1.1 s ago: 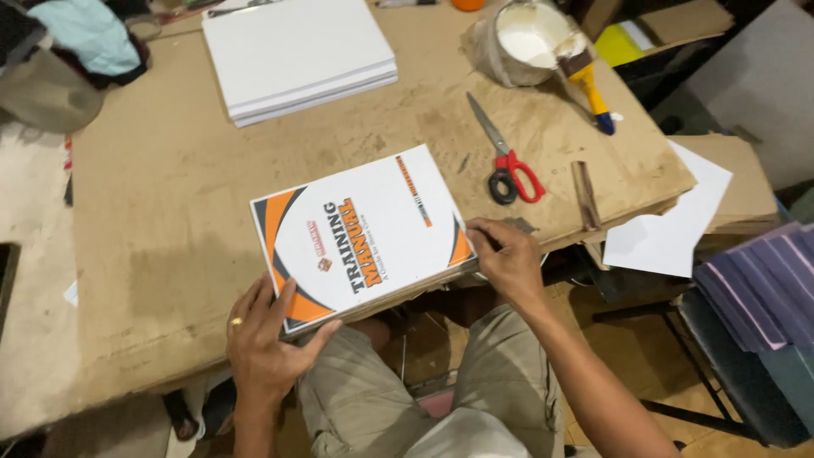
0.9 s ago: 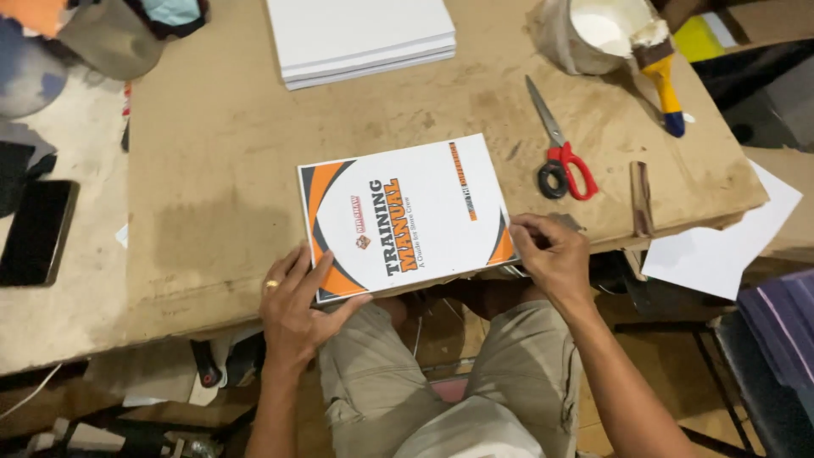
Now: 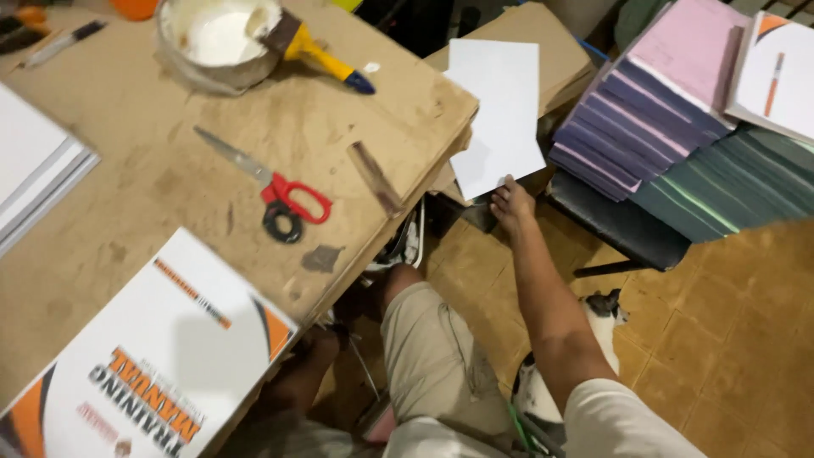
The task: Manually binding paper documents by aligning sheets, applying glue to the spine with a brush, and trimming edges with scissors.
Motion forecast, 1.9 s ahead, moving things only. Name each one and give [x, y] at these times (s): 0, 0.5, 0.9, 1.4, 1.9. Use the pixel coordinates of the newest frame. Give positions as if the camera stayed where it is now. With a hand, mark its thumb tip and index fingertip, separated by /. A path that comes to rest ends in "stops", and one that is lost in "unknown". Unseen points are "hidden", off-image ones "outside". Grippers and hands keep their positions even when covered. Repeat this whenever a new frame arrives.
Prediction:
white paper sheet: [496, 117] [564, 100] [401, 151] outside outside
left hand: [301, 432]/[278, 415] [339, 347]/[336, 347] [218, 400]/[204, 381] outside outside
right hand: [505, 180]/[502, 190] [593, 151]/[583, 154] [500, 260]/[487, 263] [335, 393]/[314, 387] [379, 382]/[369, 313]

